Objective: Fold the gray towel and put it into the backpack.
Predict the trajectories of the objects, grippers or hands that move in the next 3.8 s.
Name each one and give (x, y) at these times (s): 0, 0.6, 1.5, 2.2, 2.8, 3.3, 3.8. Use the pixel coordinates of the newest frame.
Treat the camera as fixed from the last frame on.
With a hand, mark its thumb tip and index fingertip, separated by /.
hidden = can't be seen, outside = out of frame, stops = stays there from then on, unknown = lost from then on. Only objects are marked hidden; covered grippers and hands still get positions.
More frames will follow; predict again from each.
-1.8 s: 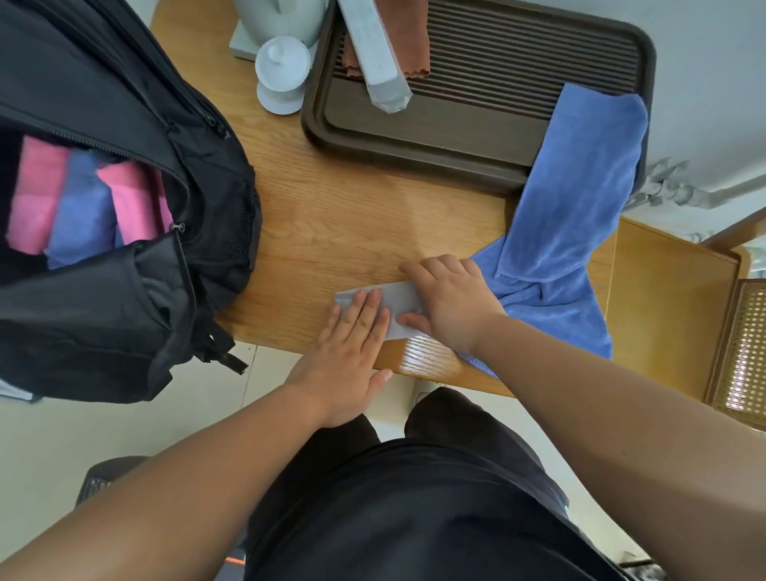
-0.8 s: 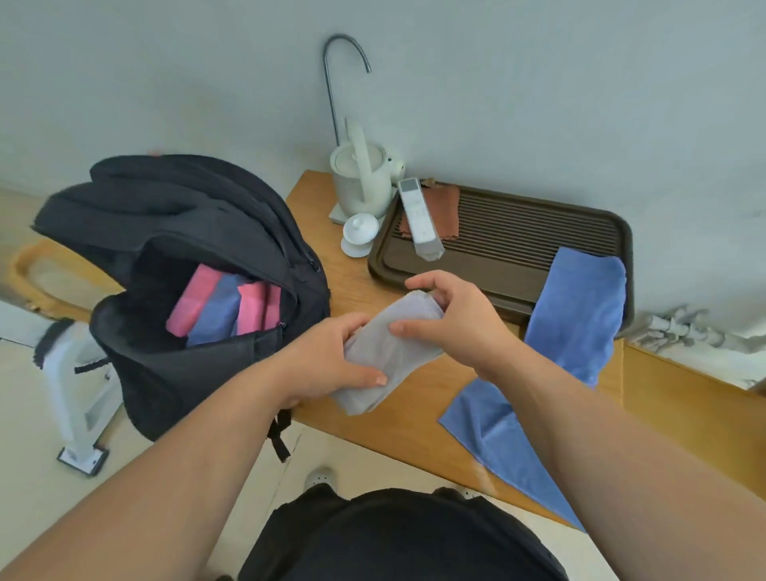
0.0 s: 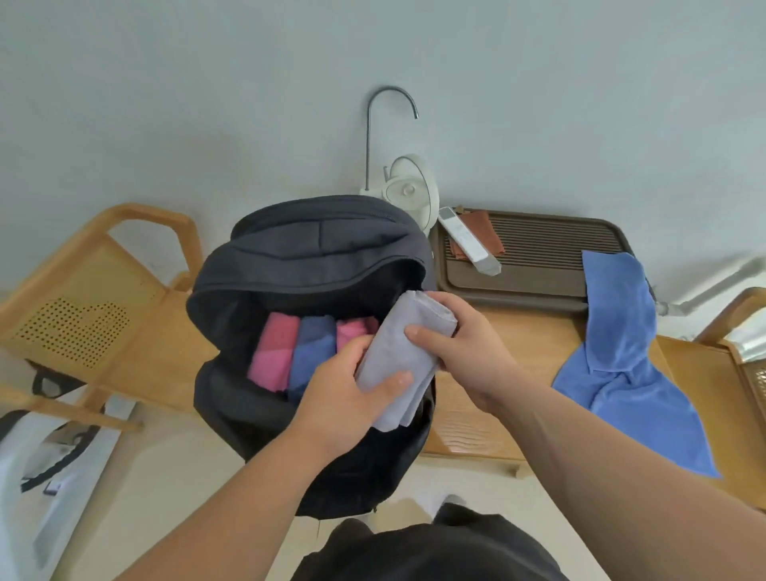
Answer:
gray towel: (401, 357) (390, 307) (359, 359) (389, 343) (390, 348) (386, 326) (384, 333)
left hand: (406, 369)/(391, 345) (386, 464)/(362, 385) (369, 365)/(364, 343) (405, 329)/(396, 334) (368, 389)/(393, 364) (377, 361)/(391, 337) (324, 384)/(355, 349)
right hand: (408, 329)/(414, 299) (394, 261)/(400, 242) (371, 348)/(365, 309) (397, 363)/(414, 293) (405, 366)/(414, 324) (414, 402)/(435, 375) (392, 391)/(398, 375)

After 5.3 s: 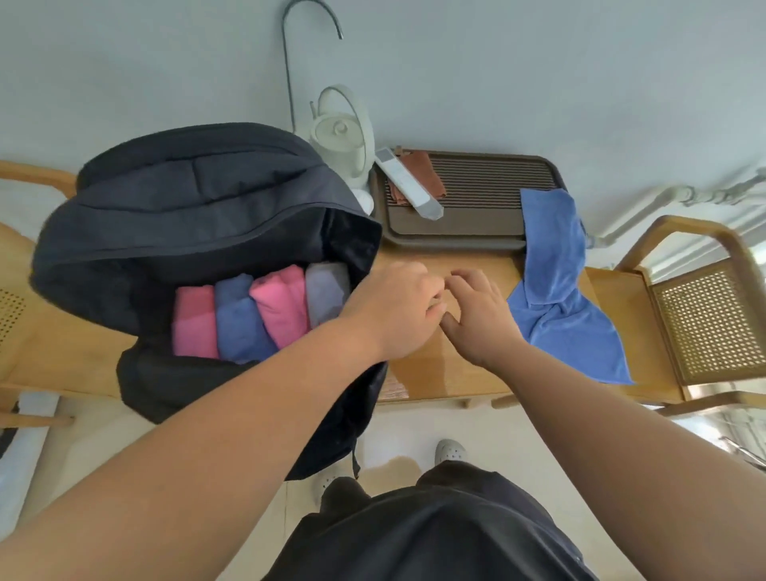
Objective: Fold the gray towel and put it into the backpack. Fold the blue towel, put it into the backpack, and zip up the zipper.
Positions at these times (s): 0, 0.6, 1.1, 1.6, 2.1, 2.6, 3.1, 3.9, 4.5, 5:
blue towel: (558, 294) (574, 289) (574, 291) (632, 282) (685, 317) (614, 357) (547, 382) (561, 349) (533, 317) (517, 317)
left hand: (440, 295)/(432, 301) (522, 343)/(508, 335) (530, 335)/(521, 342) (584, 287)/(598, 278) (665, 253)/(668, 262) (593, 256)/(601, 275) (492, 314)/(475, 318) (446, 317)/(437, 326) (436, 264)/(426, 269) (438, 342)/(424, 326)
right hand: (442, 314)/(439, 288) (581, 342)/(574, 320) (596, 363)/(584, 357) (615, 298)/(599, 270) (635, 284)/(667, 280) (619, 349)/(640, 355) (608, 354)/(625, 358) (609, 312)/(624, 323) (582, 265)/(584, 271) (527, 339)/(519, 294)

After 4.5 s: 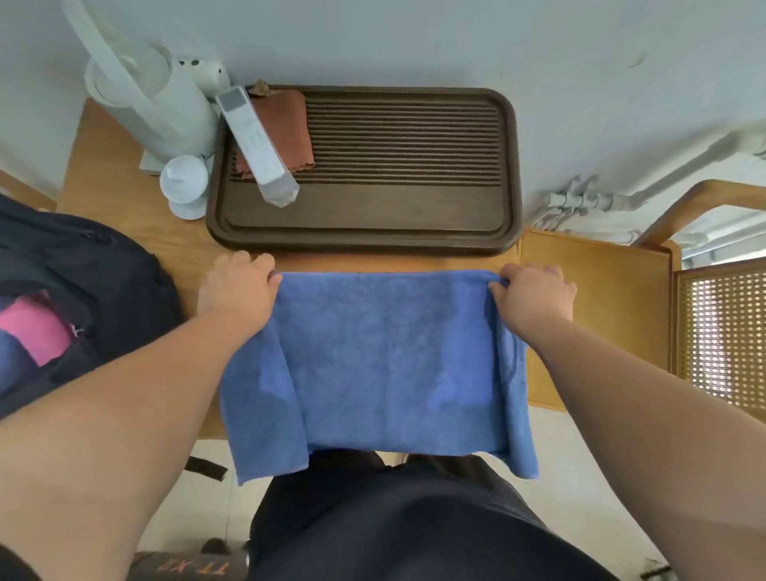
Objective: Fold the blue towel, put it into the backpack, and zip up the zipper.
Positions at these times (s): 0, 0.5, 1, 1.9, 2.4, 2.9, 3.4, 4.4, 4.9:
blue towel: (383, 362) (366, 358) (376, 360) (353, 342) (351, 341) (361, 338) (288, 387) (406, 358) (422, 365)
left hand: (274, 272)/(263, 277) (269, 374)/(256, 351) (248, 426)/(231, 433) (225, 432)/(214, 435) (218, 447)/(196, 457) (233, 446)/(231, 448) (183, 446)/(165, 452) (410, 434)/(413, 425) (423, 435)/(427, 425)
right hand: (498, 279)/(503, 286) (389, 379)/(395, 315) (396, 383)/(403, 314) (209, 372)/(200, 338) (196, 348)/(218, 328) (275, 301)/(279, 283) (220, 296)/(206, 298) (432, 300)/(436, 264) (429, 289)/(427, 280)

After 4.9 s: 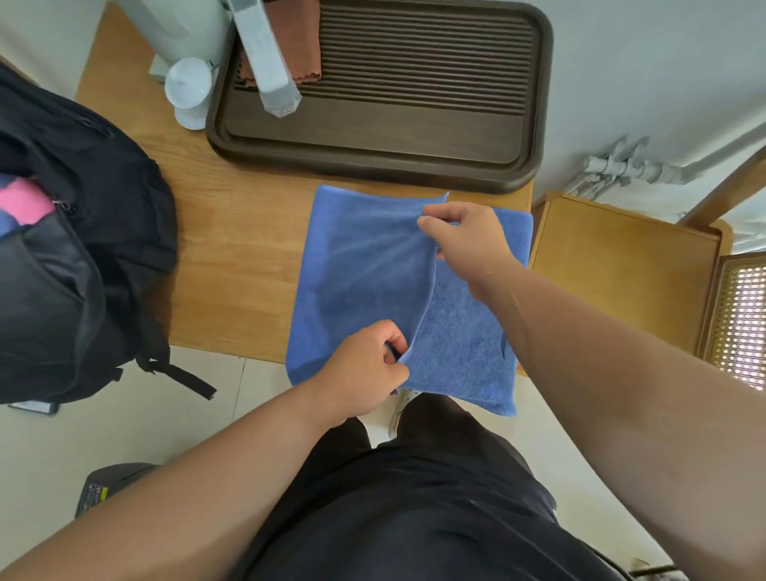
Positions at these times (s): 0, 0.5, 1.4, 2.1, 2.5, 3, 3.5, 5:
blue towel: (405, 296) (411, 294) (294, 271) (292, 273) (291, 272) (290, 271) (287, 274) (310, 280)
left hand: (396, 367)/(401, 357) (406, 336)/(376, 269) (262, 327)/(243, 242) (318, 352)/(292, 334) (302, 349)/(287, 348) (291, 346)/(282, 343) (284, 350)/(280, 356) (379, 364)/(360, 361)
right hand: (423, 216)/(424, 208) (409, 318)/(426, 238) (275, 307)/(294, 219) (349, 268)/(367, 220) (303, 264)/(325, 216) (317, 256)/(321, 212) (302, 274)/(318, 223) (374, 256)/(392, 232)

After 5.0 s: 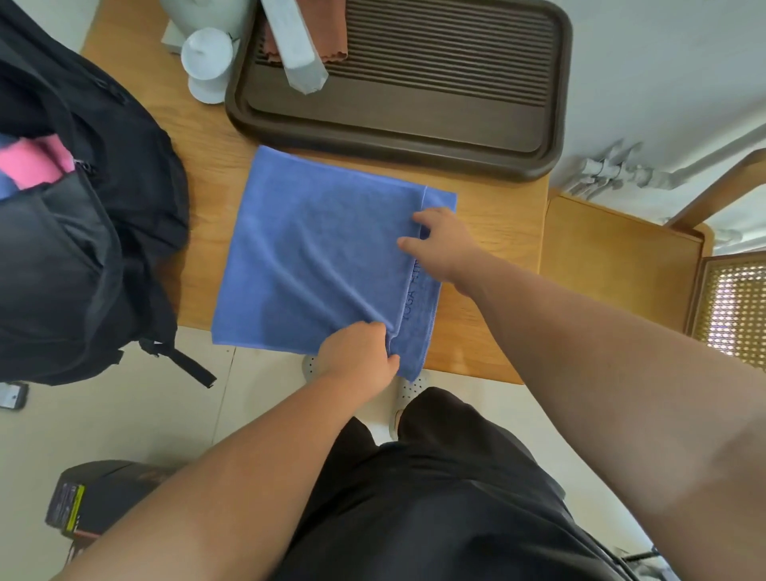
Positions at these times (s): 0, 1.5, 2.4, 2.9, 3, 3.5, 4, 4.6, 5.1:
blue towel: (333, 261) (357, 263) (352, 270) (365, 214) (362, 230) (370, 252) (359, 250) (368, 251) (366, 253)
left hand: (400, 347)/(382, 344) (401, 326)/(396, 325) (293, 180)/(292, 181) (275, 143)/(284, 145) (271, 181)/(271, 181) (260, 291)/(267, 292) (330, 252)/(320, 205) (335, 268)/(325, 209) (296, 227)/(281, 225)
right hand: (399, 238)/(414, 216) (437, 247)/(445, 202) (448, 209)/(427, 203) (474, 162)/(462, 161) (473, 200)/(462, 197) (465, 300)/(453, 293) (369, 247)/(390, 208) (383, 246)/(422, 206) (333, 252)/(374, 211)

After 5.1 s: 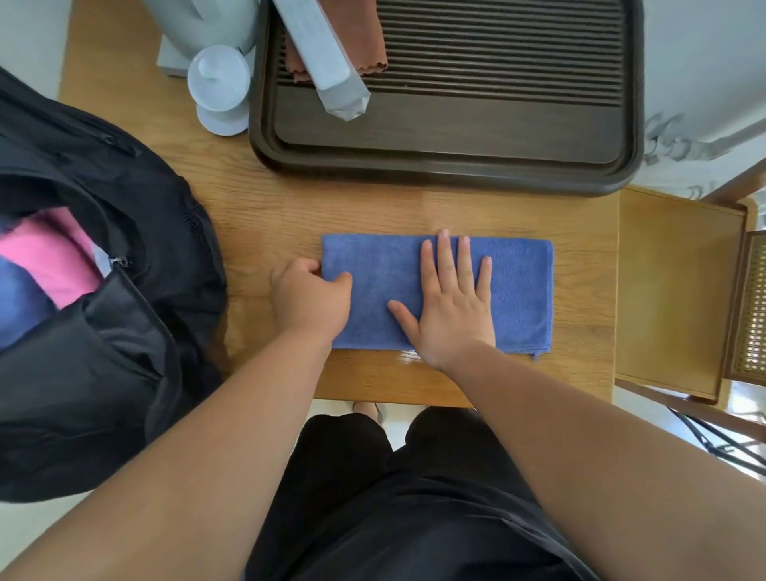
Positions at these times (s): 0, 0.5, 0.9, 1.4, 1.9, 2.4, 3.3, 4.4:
blue towel: (429, 294) (437, 295) (513, 300) (527, 294) (502, 300) (499, 331) (492, 301) (483, 318)
left hand: (347, 272)/(327, 269) (360, 287)/(357, 275) (483, 271)/(499, 248) (552, 293)/(550, 275) (503, 336)/(471, 279) (469, 317)/(435, 264) (451, 280)/(466, 263) (477, 328)/(462, 268)
right hand: (393, 298)/(431, 243) (435, 291)/(460, 235) (558, 288)/(549, 265) (585, 280)/(555, 302) (530, 320)/(519, 262) (524, 314)/(535, 292) (526, 323)/(516, 265) (496, 320)/(505, 262)

